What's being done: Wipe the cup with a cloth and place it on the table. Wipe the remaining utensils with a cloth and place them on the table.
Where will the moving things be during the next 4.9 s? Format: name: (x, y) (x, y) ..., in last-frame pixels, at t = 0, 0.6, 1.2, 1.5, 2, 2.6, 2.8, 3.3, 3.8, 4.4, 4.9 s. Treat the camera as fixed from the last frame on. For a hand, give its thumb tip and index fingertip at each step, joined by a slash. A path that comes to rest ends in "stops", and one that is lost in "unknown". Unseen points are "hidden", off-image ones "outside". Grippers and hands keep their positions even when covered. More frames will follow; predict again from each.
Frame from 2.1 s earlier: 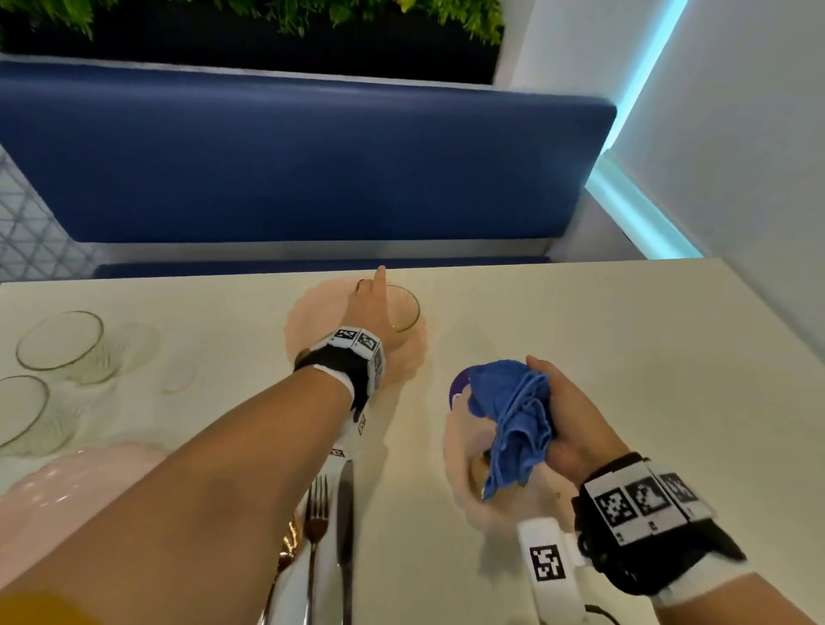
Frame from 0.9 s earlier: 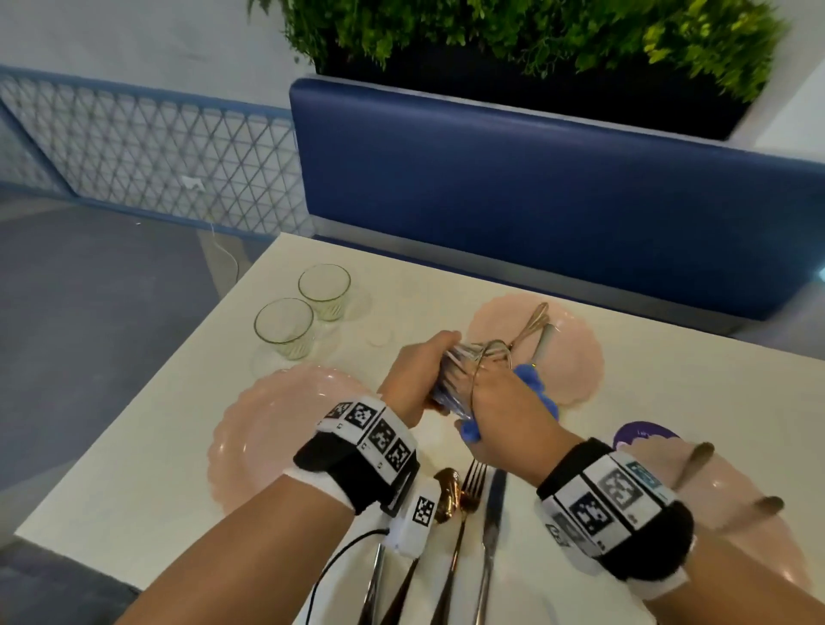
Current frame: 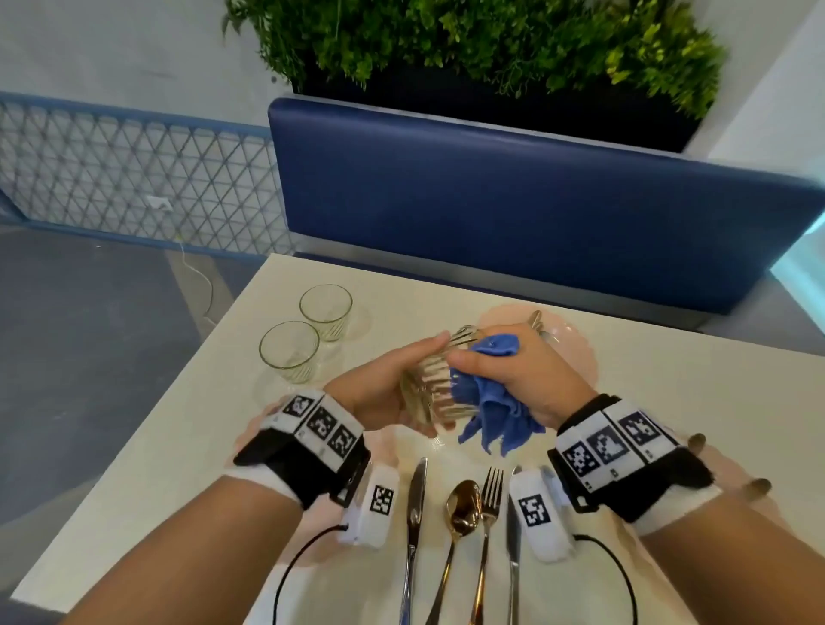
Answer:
blue cloth: (492, 397) (472, 393) (554, 403) (579, 405) (650, 412) (697, 441) (684, 433) (595, 372) (587, 441) (682, 356) (569, 412)
clear ribbed glass cup: (436, 390) (477, 333) (398, 351) (394, 364) stops
silver table knife: (548, 365) (548, 365) (548, 365) (548, 365) (548, 365) (547, 356) (547, 354) (572, 380) (536, 344) (591, 373) (577, 378)
left hand: (461, 335)/(479, 369) (513, 362)/(462, 298) (420, 369)/(375, 316) (410, 386)/(370, 333) (494, 346)/(496, 340) (544, 361)/(538, 329) (556, 365)/(531, 345) (568, 338)/(573, 335) (533, 322)/(538, 326) (570, 393)/(581, 403) (570, 417)/(575, 441)
right hand: (435, 363)/(480, 390) (521, 299)/(446, 316) (597, 328)/(534, 348) (627, 338)/(559, 354) (718, 349)/(623, 380) (737, 378)/(666, 400) (716, 368)/(651, 396) (580, 337)/(573, 346) (572, 399)/(565, 406) (693, 308)/(685, 326) (581, 375)/(565, 374)

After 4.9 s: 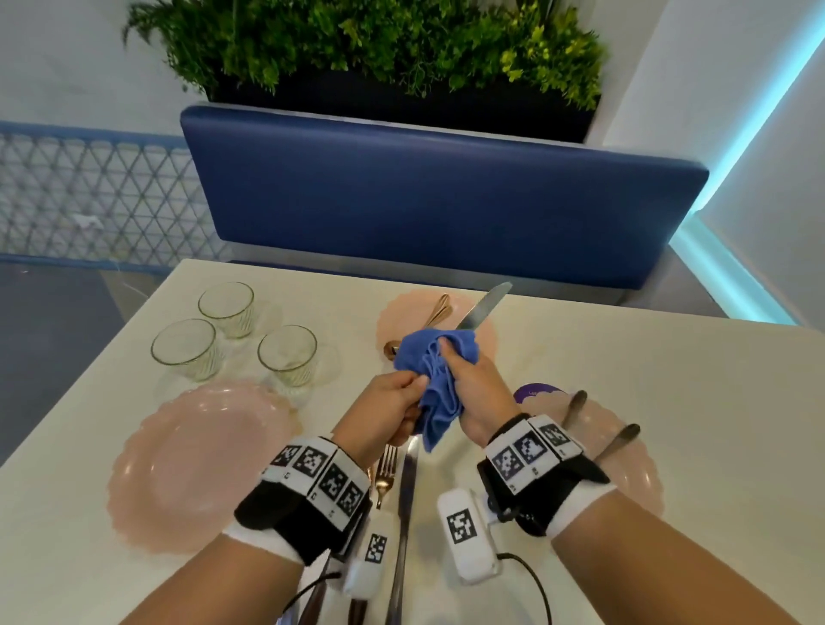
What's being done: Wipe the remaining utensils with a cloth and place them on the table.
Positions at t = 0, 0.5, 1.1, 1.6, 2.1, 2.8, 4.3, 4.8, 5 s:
blue cloth: (434, 375) (366, 486) (422, 607) (467, 568) (485, 486) (524, 364) (486, 337) (470, 328) (444, 340)
silver table knife: (451, 345) (378, 414) (357, 477) (398, 527) stops
gold fork: (434, 316) (434, 316) (434, 316) (434, 316) (434, 316) (434, 316) (412, 313) (413, 338) (415, 373)
left hand: (426, 377)/(423, 396) (369, 411)/(385, 419) (348, 497)/(353, 508) (392, 549)/(385, 505) (391, 464)/(380, 464) (438, 342)/(419, 323) (384, 270)/(392, 279) (370, 346)/(376, 367) (388, 381)/(392, 402)
right hand: (440, 339)/(432, 342) (346, 452)/(346, 444) (391, 567)/(401, 581) (451, 519)/(454, 521) (478, 431)/(470, 444) (513, 327)/(505, 340) (459, 329)/(466, 322) (475, 293)/(471, 302) (450, 306)/(446, 327)

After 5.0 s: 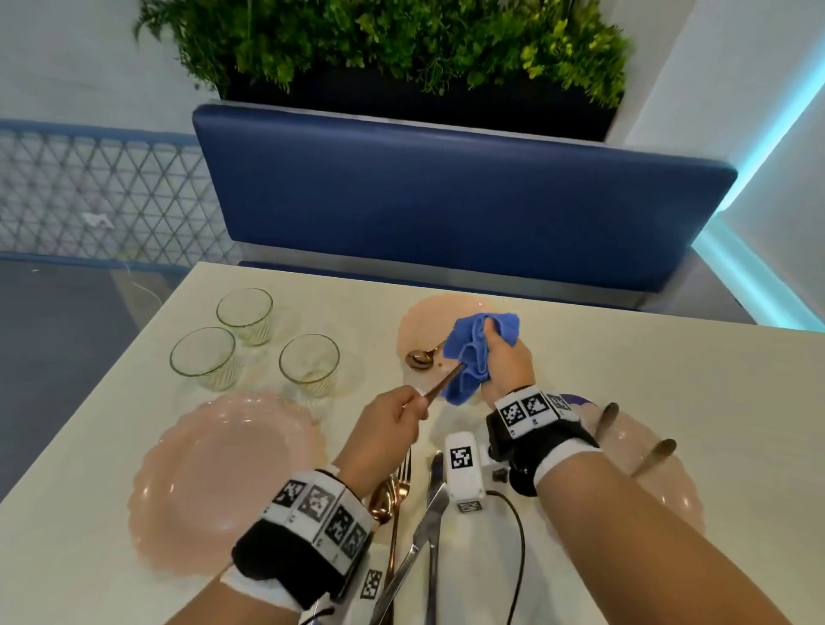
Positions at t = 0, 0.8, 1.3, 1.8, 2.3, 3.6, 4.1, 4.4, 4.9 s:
blue cloth: (473, 352) (423, 418) (388, 515) (517, 549) (519, 472) (494, 347) (494, 357) (490, 350) (527, 327)
gold fork: (441, 384) (452, 382) (407, 407) (412, 515) (398, 542) stops
gold spoon: (431, 353) (431, 353) (431, 353) (431, 353) (431, 353) (472, 320) (470, 323) (475, 302) (463, 287)
left hand: (420, 397)/(425, 421) (408, 435)/(406, 465) (396, 437)/(413, 437) (407, 536)/(400, 540) (418, 438)/(413, 433) (464, 308)/(467, 308) (473, 310)/(478, 320) (475, 290)/(486, 300) (449, 274)/(456, 277)
right hand: (479, 316)/(475, 338) (430, 377)/(423, 388) (369, 475)/(370, 480) (507, 501)/(504, 507) (519, 420)/(507, 435) (463, 328)/(465, 336) (470, 346)/(474, 345) (467, 339)/(468, 333) (509, 302)/(513, 299)

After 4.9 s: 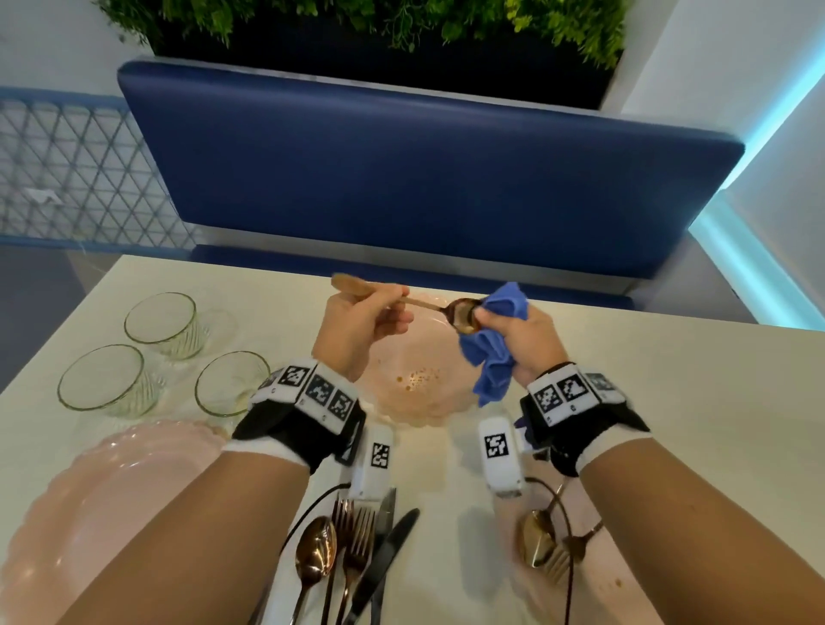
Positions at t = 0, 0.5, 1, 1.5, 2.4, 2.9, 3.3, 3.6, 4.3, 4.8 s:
blue cloth: (495, 343) (454, 313) (451, 362) (374, 505) outside (526, 558) (499, 470) (483, 448) (528, 389) (401, 412)
gold spoon: (412, 302) (417, 370) (404, 431) (383, 430) (407, 616) (420, 595) (411, 608) stops
left hand: (396, 285)/(405, 287) (405, 388)/(405, 421) (384, 454)/(379, 498) (341, 531)/(358, 492) (412, 604)/(425, 624) (424, 583)/(418, 578) (412, 591)/(409, 547) (416, 585)/(408, 543) (357, 342)/(355, 349) (318, 335)/(354, 350)
right hand: (474, 313)/(480, 308) (472, 266)/(462, 267) (448, 335)/(463, 319) (358, 452)/(355, 454) (537, 613)/(534, 586) (513, 499)/(510, 500) (484, 425)/(483, 437) (468, 410)/(468, 416) (528, 368)/(520, 343) (390, 448)/(379, 390)

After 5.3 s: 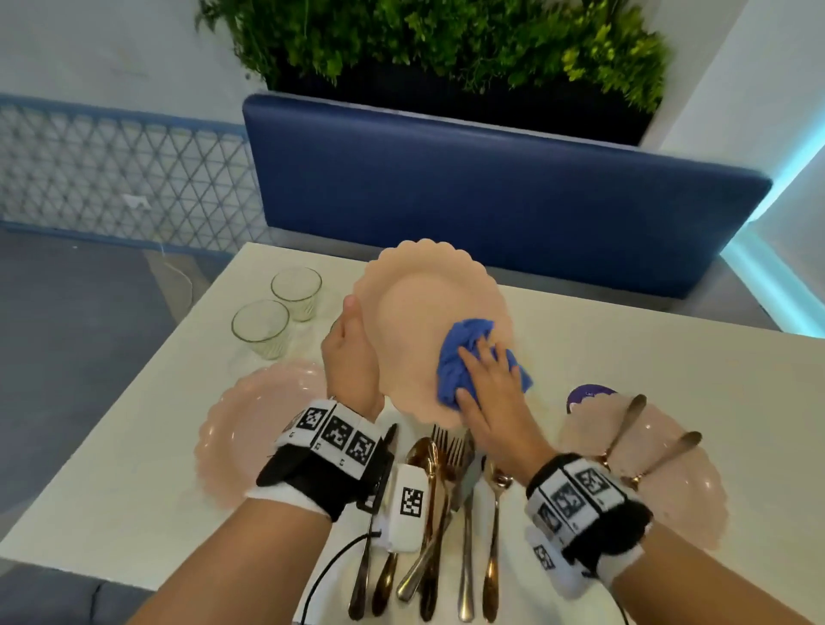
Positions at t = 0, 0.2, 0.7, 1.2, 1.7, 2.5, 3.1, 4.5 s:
blue cloth: (472, 361) (382, 345) (391, 408) (464, 426) (624, 425) (790, 483) (678, 468) (592, 386)
pink scalloped plate: (432, 330) (425, 346) (264, 433) (279, 424) stops
gold spoon: (623, 432) (623, 432) (623, 432) (623, 432) (623, 432) (634, 431) (638, 409) (583, 426)
left hand: (350, 292)/(377, 291) (333, 317)/(365, 316) (135, 439)/(165, 432) (192, 448)/(189, 453) (454, 419)/(453, 401) (636, 442)/(628, 442) (634, 406)/(637, 409) (560, 432)/(577, 458)
right hand: (456, 388)/(456, 343) (362, 382)/(357, 326) (380, 396)/(388, 376) (474, 394)/(459, 388) (677, 380)/(603, 376) (821, 433)/(755, 432) (645, 447)/(638, 453) (604, 349)/(586, 369)

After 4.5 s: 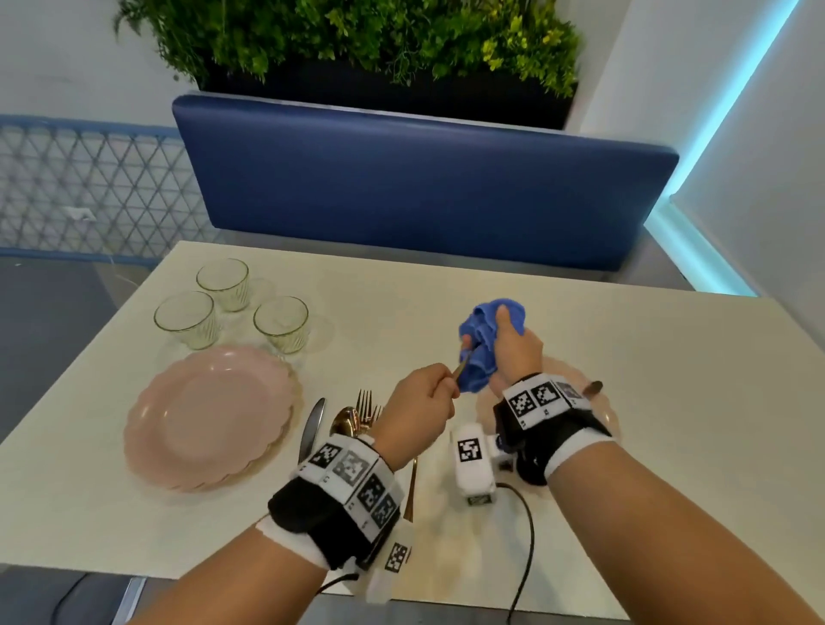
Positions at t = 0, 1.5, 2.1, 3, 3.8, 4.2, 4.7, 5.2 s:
blue cloth: (486, 341) (499, 460) (614, 401) (651, 433) (503, 430) (488, 399) (456, 317) (406, 347)
gold spoon: (459, 370) (392, 453) (394, 446) (396, 437) stops
gold fork: (589, 390) (589, 390) (589, 390) (660, 392) (512, 368) (409, 372) (317, 386) (301, 411)
left hand: (445, 380)/(456, 399) (395, 462)/(397, 467) (459, 420)/(453, 423) (587, 380)/(587, 383) (462, 337)/(467, 343) (383, 346)/(375, 331) (336, 368)/(350, 396) (353, 406)/(359, 434)
right hand: (494, 307)/(480, 327) (472, 422)/(472, 436) (619, 356)/(592, 369) (639, 396)/(626, 409) (479, 404)/(478, 410) (464, 374)/(471, 384) (448, 284)/(451, 292) (403, 314)/(404, 319)

